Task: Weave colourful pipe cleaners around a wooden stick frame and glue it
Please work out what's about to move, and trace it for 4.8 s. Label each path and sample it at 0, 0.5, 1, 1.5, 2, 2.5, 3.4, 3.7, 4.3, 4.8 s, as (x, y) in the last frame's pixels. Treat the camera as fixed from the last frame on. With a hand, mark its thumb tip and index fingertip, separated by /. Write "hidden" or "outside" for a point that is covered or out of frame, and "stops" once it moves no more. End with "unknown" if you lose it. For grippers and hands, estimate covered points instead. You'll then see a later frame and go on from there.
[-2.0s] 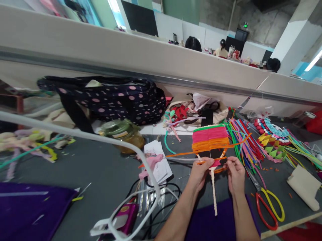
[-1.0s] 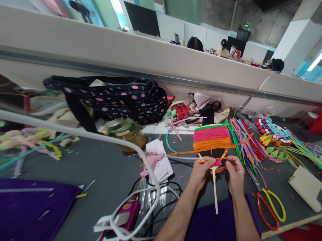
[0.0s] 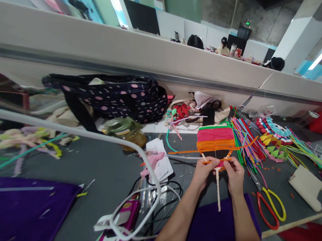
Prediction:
right hand: (225, 162)/(225, 162) (227, 162)/(227, 161) (226, 162)/(226, 162) (225, 162)/(225, 163) (225, 163)/(225, 163) (225, 162)/(225, 163) (226, 163)/(225, 162) (226, 163)/(225, 162) (226, 163)/(225, 158) (230, 154)/(228, 154)

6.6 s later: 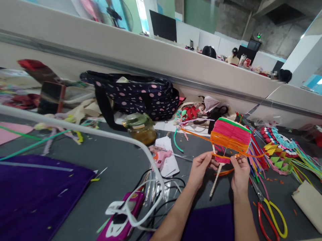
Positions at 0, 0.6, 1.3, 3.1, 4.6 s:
stick frame woven with colourful pipe cleaners: (228, 144) (223, 142) (224, 138) (202, 196) (218, 198)
left hand: (213, 155)/(217, 153) (213, 149)/(214, 152) (213, 142)/(211, 141) (207, 175)/(214, 171) (224, 179)/(222, 179)
right hand: (232, 157)/(236, 159) (231, 154)/(233, 152) (234, 148)/(235, 144) (218, 184)/(217, 173) (228, 180)/(226, 173)

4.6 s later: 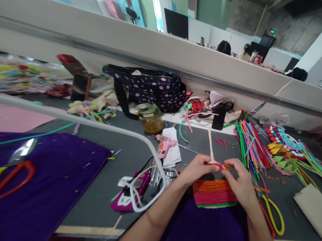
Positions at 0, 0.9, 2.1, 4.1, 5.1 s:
stick frame woven with colourful pipe cleaners: (214, 185) (212, 186) (213, 188) (205, 185) hidden
pink hot glue gun: (167, 145) (167, 145) (167, 145) (159, 147) (182, 99)
left hand: (221, 169)/(220, 170) (222, 169)/(220, 170) (221, 170)/(218, 172) (219, 161)/(214, 162) unknown
right hand: (225, 171)/(224, 165) (225, 170)/(221, 170) (226, 170)/(222, 170) (161, 145)/(170, 148) (169, 111)/(177, 113)

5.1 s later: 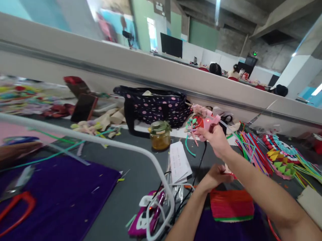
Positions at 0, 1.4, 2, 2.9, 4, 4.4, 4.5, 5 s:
pink hot glue gun: (207, 118) (254, 175) (252, 178) (250, 177) stops
right hand: (196, 128)/(200, 129) (250, 185)/(244, 185) (248, 187)/(244, 185) (248, 187)/(242, 181) (246, 184)/(236, 173) stops

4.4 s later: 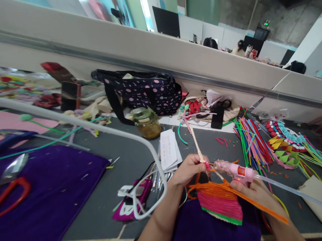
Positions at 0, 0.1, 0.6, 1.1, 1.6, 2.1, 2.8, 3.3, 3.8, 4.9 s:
stick frame woven with colourful pipe cleaners: (217, 192) (217, 192) (216, 192) (216, 191) (216, 191) (215, 190) (212, 187) (212, 186) (209, 186) (187, 221)
pink hot glue gun: (236, 172) (237, 172) (237, 172) (239, 173) (239, 174) (239, 174) (240, 174) (244, 174) (248, 174) (174, 145)
left hand: (207, 168)/(208, 170) (208, 168)/(208, 170) (208, 168)/(208, 170) (206, 167)/(207, 169) (207, 166)/(207, 169) (207, 166)/(207, 168) (204, 164)/(206, 166) (205, 165)/(205, 166) (203, 165)/(203, 167) (196, 194)/(196, 193)
right hand: (230, 183)/(221, 167) (230, 184)/(222, 167) (229, 184)/(222, 169) (231, 184)/(222, 169) (231, 186)/(224, 169) (231, 187)/(224, 174) (230, 186)/(221, 169) unknown

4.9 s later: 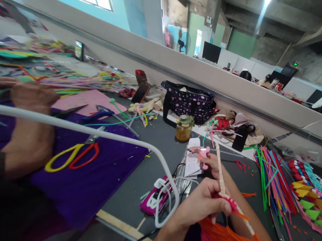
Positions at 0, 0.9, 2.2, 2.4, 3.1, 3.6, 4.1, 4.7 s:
stick frame woven with colourful pipe cleaners: (224, 234) (241, 209) (243, 208) (243, 209) (240, 209) stops
left hand: (234, 209)/(231, 209) (241, 181)/(237, 184) (249, 184)/(246, 186) (249, 184)/(246, 188) (248, 187)/(244, 188) (247, 190)/(244, 190) stops
right hand: (199, 159)/(201, 158) (257, 177)/(247, 176) (253, 189)/(249, 195) (252, 189)/(249, 195) (248, 192)/(246, 193) (248, 191)/(247, 197) (253, 194)/(246, 188) (254, 192)/(246, 189)

